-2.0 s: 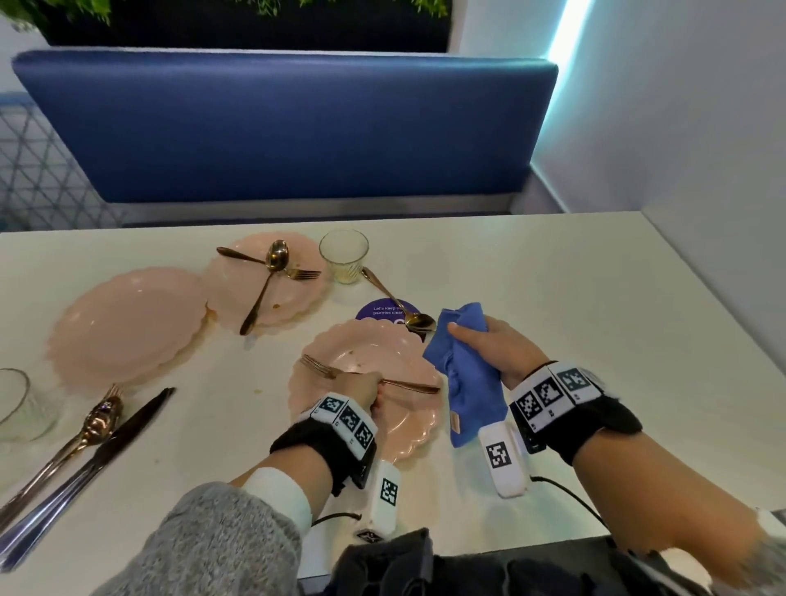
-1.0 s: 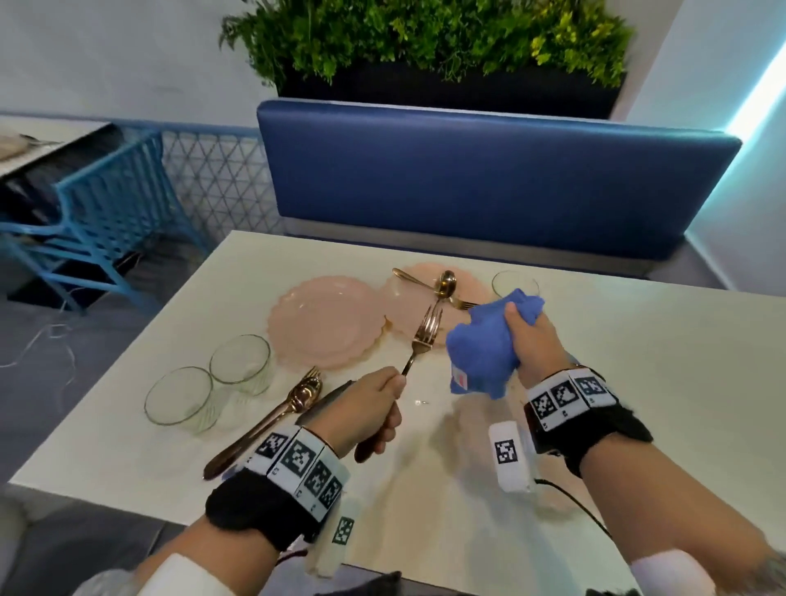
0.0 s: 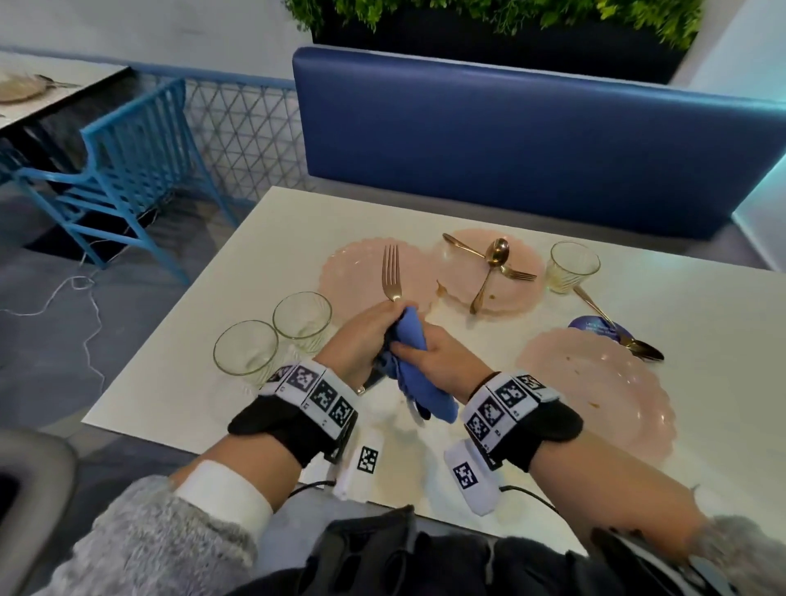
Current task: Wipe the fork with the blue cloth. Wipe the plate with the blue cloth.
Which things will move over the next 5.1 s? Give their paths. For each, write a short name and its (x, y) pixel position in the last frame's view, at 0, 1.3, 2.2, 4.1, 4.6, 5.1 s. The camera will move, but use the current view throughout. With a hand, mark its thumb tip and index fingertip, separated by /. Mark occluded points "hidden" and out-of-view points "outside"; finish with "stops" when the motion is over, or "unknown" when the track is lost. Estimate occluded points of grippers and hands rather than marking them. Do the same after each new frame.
blue cloth: (415, 365) (531, 366) (597, 362) (525, 287) (565, 295) (594, 332)
gold fork: (395, 320) (344, 377) (351, 382) stops
pink scalloped plate: (594, 396) (594, 396) (583, 368) hidden (375, 281) (375, 281)
left hand: (401, 299)/(418, 309) (359, 365)/(368, 358) (511, 339)/(520, 346) unknown
right hand: (391, 340)/(389, 338) (545, 314)/(516, 331) (601, 364)/(591, 340) (536, 249)/(528, 246) (584, 254)/(567, 259) (618, 292)/(590, 296)

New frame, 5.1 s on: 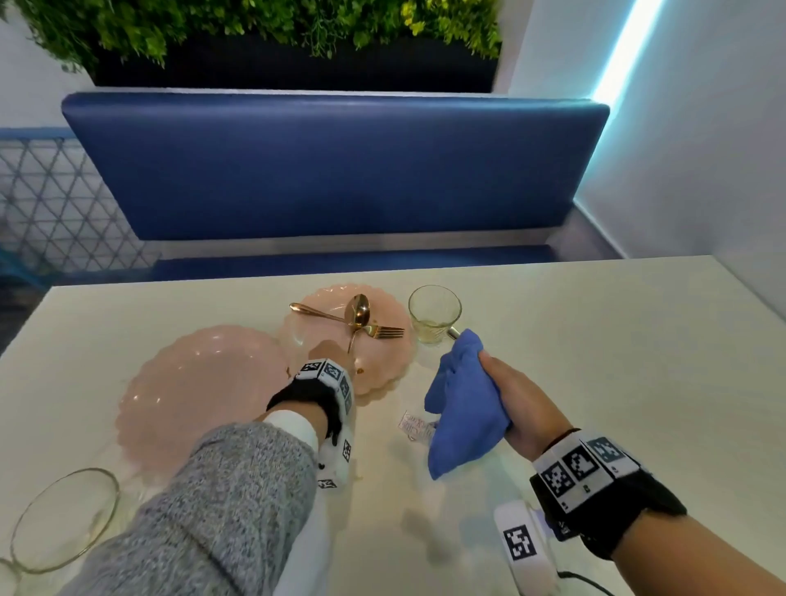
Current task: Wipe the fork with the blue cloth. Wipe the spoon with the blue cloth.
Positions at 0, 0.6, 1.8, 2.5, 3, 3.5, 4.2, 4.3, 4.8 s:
blue cloth: (464, 406) (408, 344) (363, 393) (282, 522) (277, 568) (356, 496) (377, 458) (391, 436) (473, 353)
gold spoon: (352, 334) (396, 374) (344, 458) (295, 485) (271, 463) (263, 523) (304, 595) stops
left hand: (347, 355)/(339, 359) (400, 391)/(409, 413) (312, 505)/(329, 537) (237, 440)/(285, 444) (253, 464)/(269, 484) (251, 537)/(263, 559) (293, 557)/(297, 556) (305, 486)/(307, 484) (340, 325)/(345, 313)
right hand: (477, 356)/(453, 360) (385, 334)/(399, 319) (365, 380)/(377, 370) (268, 505)/(268, 492) (264, 557)/(263, 544) (352, 483)/(344, 460) (373, 438)/(385, 409) (391, 416)/(399, 393) (497, 333)/(475, 332)

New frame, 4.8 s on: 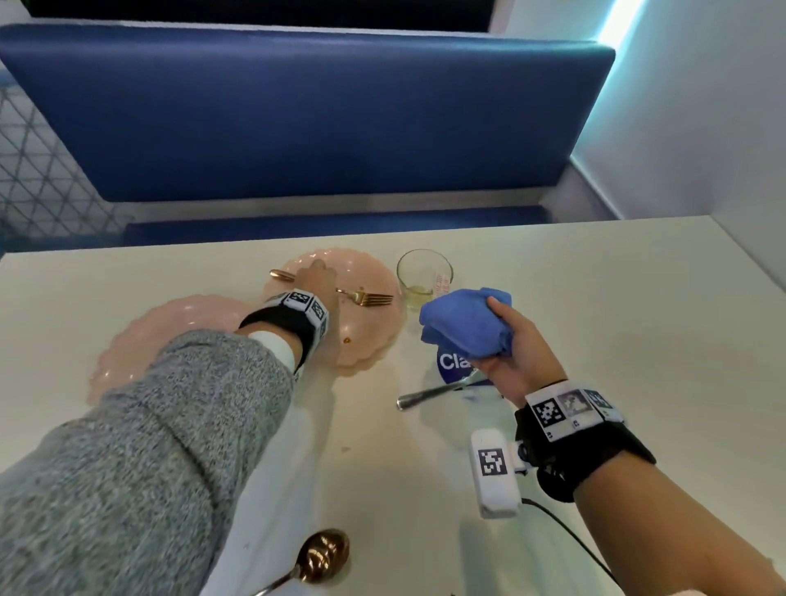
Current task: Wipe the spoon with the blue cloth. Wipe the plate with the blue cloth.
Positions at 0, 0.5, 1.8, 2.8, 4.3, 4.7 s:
blue cloth: (465, 322) (435, 294) (362, 323) (267, 563) (466, 374) (466, 355)
gold fork: (332, 289) (335, 255) (333, 406) (227, 470) (314, 593) (314, 593)
pink scalloped plate: (336, 306) (336, 306) (336, 306) (336, 306) hidden (323, 277)
left hand: (325, 293)/(330, 280) (334, 267)/(336, 273) (305, 436)/(322, 464) (199, 444)/(215, 461) unknown
right hand: (491, 300)/(468, 299) (456, 273)/(434, 274) (385, 304)/(368, 320) (238, 559)/(256, 540) (471, 359)/(457, 339) (470, 341)/(456, 323)

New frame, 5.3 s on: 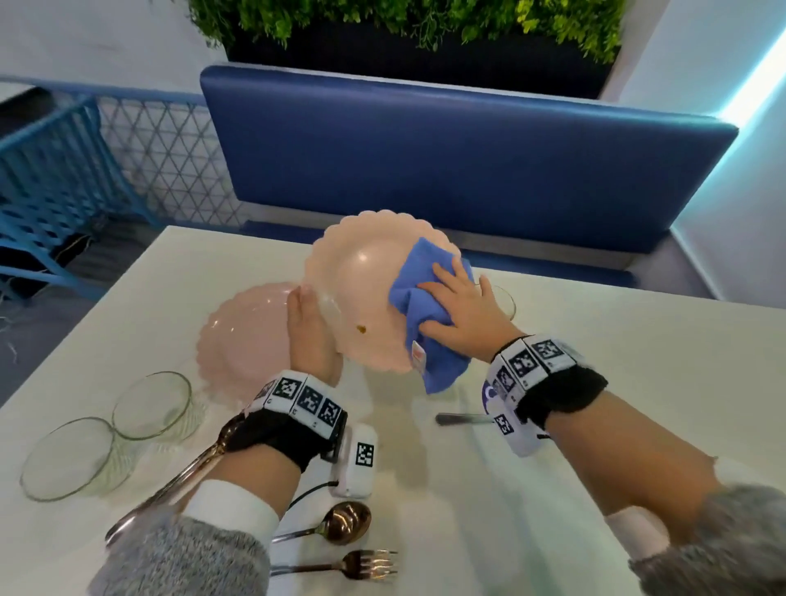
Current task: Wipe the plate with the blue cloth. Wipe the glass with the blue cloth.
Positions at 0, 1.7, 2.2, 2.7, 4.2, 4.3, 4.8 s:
blue cloth: (430, 313) (401, 386) (431, 377) (456, 387) (517, 368) (491, 376) (403, 382)
pink scalloped plate: (383, 290) hidden hidden (267, 338) stops
clear drinking glass: (496, 307) (496, 307) (496, 307) (496, 307) (473, 360) (444, 378) (406, 365)
right hand: (418, 323)/(421, 287) (402, 353)/(397, 340) (435, 340)/(428, 336) (462, 350)/(456, 348) (517, 362)/(511, 322) (480, 369)/(491, 327) (426, 460)/(399, 392)

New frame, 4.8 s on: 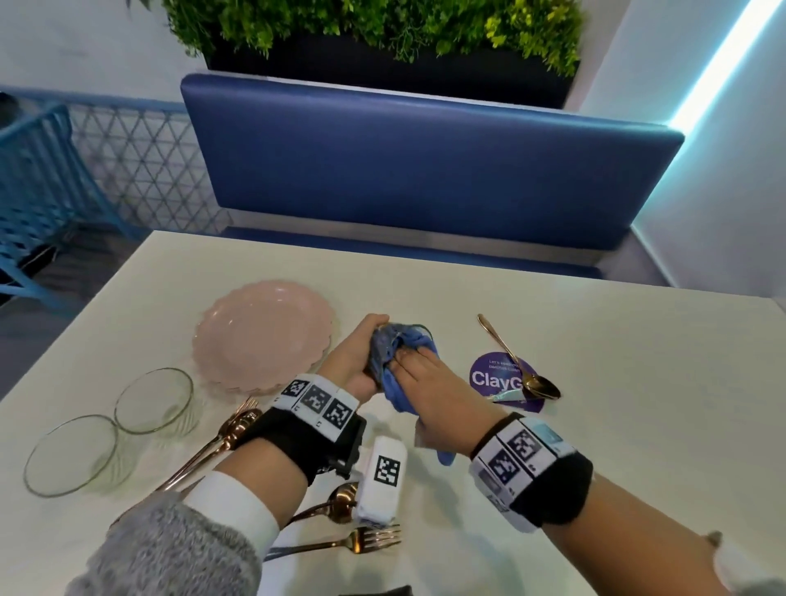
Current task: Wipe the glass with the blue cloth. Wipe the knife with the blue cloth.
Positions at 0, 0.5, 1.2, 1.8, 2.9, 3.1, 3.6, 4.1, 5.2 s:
blue cloth: (399, 366) (400, 392) (390, 422) (355, 368) (282, 394) (273, 394) (268, 385) (479, 363) (514, 410)
clear drinking glass: (400, 351) (398, 353) (376, 357) (323, 378) (57, 370) (69, 384) (82, 383) stops
left hand: (395, 317)/(414, 336) (390, 296)/(415, 337) (385, 312)/(385, 348) (327, 329)/(358, 335) (88, 380)/(43, 347) (98, 398)/(55, 359) (22, 384)/(23, 354) (418, 368)/(416, 371) (500, 397)/(501, 421)
right hand: (424, 436)/(396, 376) (392, 401)/(371, 374) (352, 415)/(343, 356) (335, 323)/(340, 305) (288, 346)/(273, 336) (277, 350)/(266, 340) (275, 339)/(261, 330) (502, 316)/(483, 318) (522, 375)/(503, 384)

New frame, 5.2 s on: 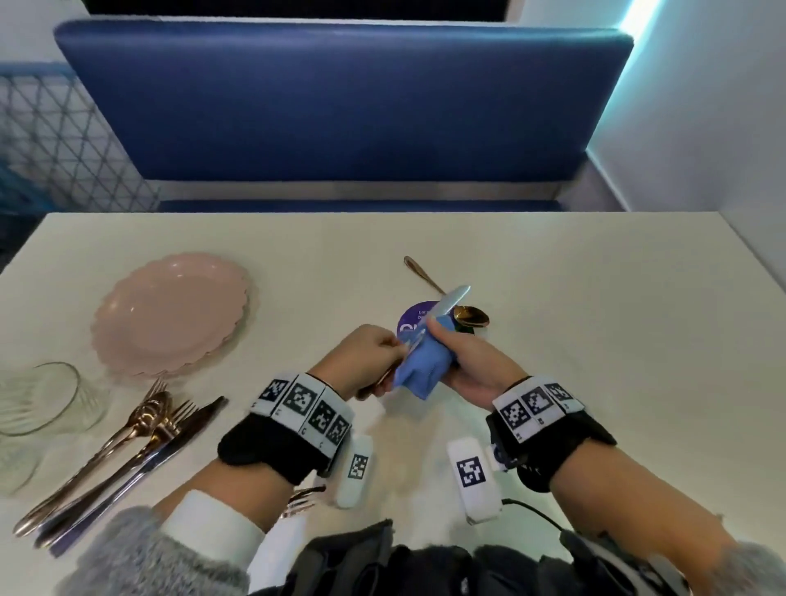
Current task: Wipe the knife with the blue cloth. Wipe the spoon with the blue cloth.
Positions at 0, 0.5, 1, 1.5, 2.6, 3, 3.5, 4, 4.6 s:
blue cloth: (424, 360) (405, 298) (306, 308) (248, 326) (224, 449) (323, 401) (365, 392) (475, 356) (536, 304)
table knife: (418, 333) (364, 344) (269, 328) (213, 340) (162, 352) (229, 445) (276, 540) (284, 534) hidden
left hand: (402, 349)/(400, 374) (349, 361)/(350, 383) (276, 351)/(285, 371) (232, 373)/(227, 398) (198, 353)/(212, 373) (230, 449)/(240, 443) (266, 539)/(278, 524) (362, 347)/(362, 348) (444, 293)/(444, 293)
right hand: (429, 323)/(412, 334) (415, 261)/(415, 271) (343, 276)/(318, 278) (270, 294)/(253, 306) (195, 417)/(211, 426) (324, 359)/(314, 357) (399, 365)/(361, 339) (502, 327)/(486, 314) (565, 274)/(545, 283)

